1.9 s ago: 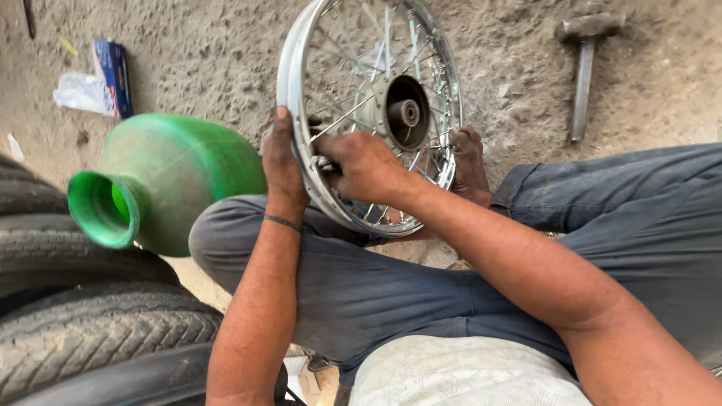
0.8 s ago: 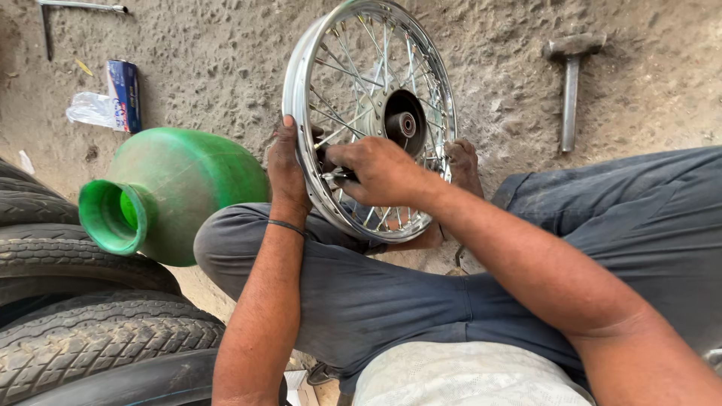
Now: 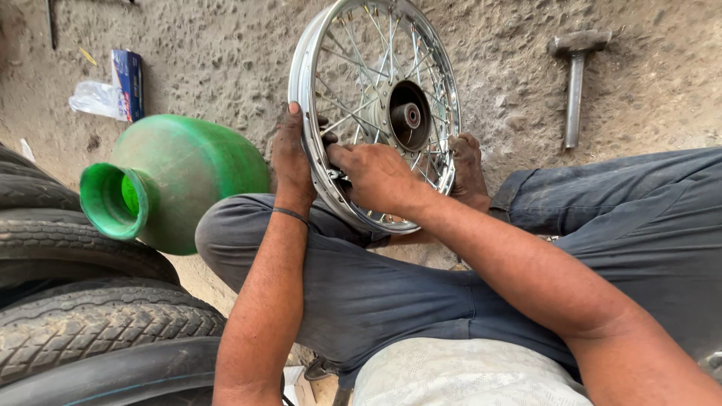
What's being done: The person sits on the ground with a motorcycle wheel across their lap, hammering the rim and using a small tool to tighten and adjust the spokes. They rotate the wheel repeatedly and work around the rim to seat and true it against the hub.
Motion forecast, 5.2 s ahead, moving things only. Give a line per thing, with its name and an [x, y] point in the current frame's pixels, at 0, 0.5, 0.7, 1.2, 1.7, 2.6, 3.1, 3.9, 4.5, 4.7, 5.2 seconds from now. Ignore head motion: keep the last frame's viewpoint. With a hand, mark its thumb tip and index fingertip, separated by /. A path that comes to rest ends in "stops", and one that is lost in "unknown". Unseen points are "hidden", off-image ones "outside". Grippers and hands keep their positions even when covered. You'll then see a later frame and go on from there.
chrome spoked motorcycle wheel: [377, 115] [375, 116] [376, 115] [377, 112] [402, 130] [389, 129] [396, 127] stops
small metal spoke wrench: [342, 182] [340, 179] [339, 182] [343, 184] [381, 150] hidden hidden hidden hidden [402, 92] [405, 87]
left hand: [288, 108]/[323, 123] [289, 108]/[324, 122] [289, 108]/[322, 120] [298, 100]/[326, 111] [363, 100]/[369, 94] [321, 145]/[354, 141] [338, 144]/[364, 143] [343, 139]/[368, 143] [348, 133]/[370, 138] [348, 136]/[372, 134] [352, 132]/[378, 134]
right hand: [355, 180]/[340, 168] [359, 179]/[341, 166] [358, 177]/[339, 165] [356, 173]/[344, 159] [380, 155]/[375, 140] [384, 149]/[386, 142] [388, 147]/[392, 139] [379, 152]/[383, 145] [395, 138]/[402, 141] [384, 95]/[391, 93] [398, 86]/[398, 87]

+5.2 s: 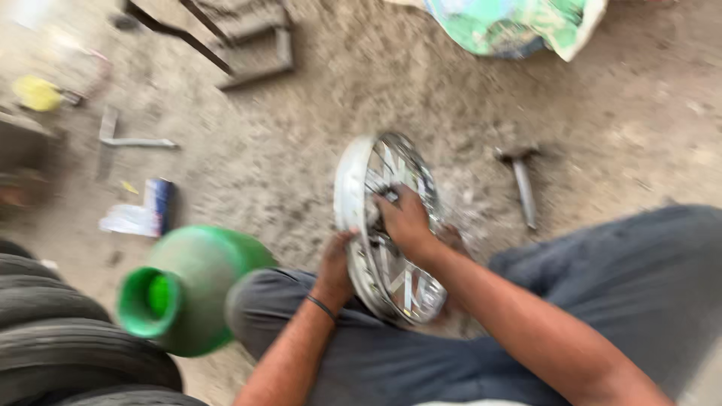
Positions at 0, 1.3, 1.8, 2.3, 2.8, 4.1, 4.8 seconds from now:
chrome spoked motorcycle wheel: [389, 226] [387, 225] [381, 228] [376, 224] [373, 230] [499, 209] [499, 209]
small metal spoke wrench: [389, 195] hidden hidden hidden [337, 277] [609, 175] [611, 175]
left hand: [351, 232]/[372, 232] [348, 233]/[376, 226] [344, 237]/[368, 230] [315, 235]/[330, 237] [301, 240]/[323, 243] [579, 215]/[578, 215] [580, 207]/[580, 211]
right hand: [384, 195]/[384, 195] [384, 245]/[385, 246] [370, 257]/[379, 246] [375, 252]/[380, 227] [338, 268]/[340, 262] [591, 171]/[579, 185] [594, 169]/[583, 184]

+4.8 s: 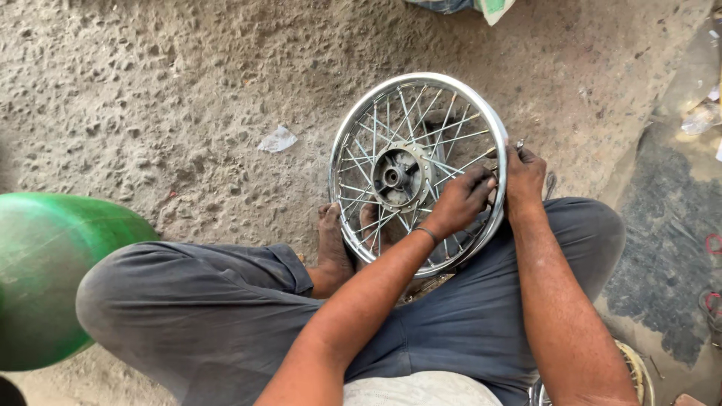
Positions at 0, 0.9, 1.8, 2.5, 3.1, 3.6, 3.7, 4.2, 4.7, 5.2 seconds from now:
left hand: [493, 179]/[491, 181] [491, 187]/[492, 188] [493, 184]/[485, 193] [492, 206]/[501, 190] [488, 206]/[479, 179] [496, 204]/[495, 213] stops

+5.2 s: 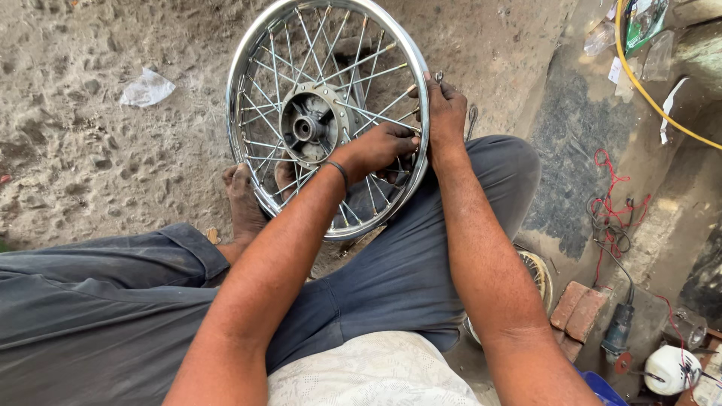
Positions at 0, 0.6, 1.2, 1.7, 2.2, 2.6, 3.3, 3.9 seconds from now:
left hand: [418, 143]/[419, 152] [399, 180]/[402, 158] [404, 171]/[401, 166] stops

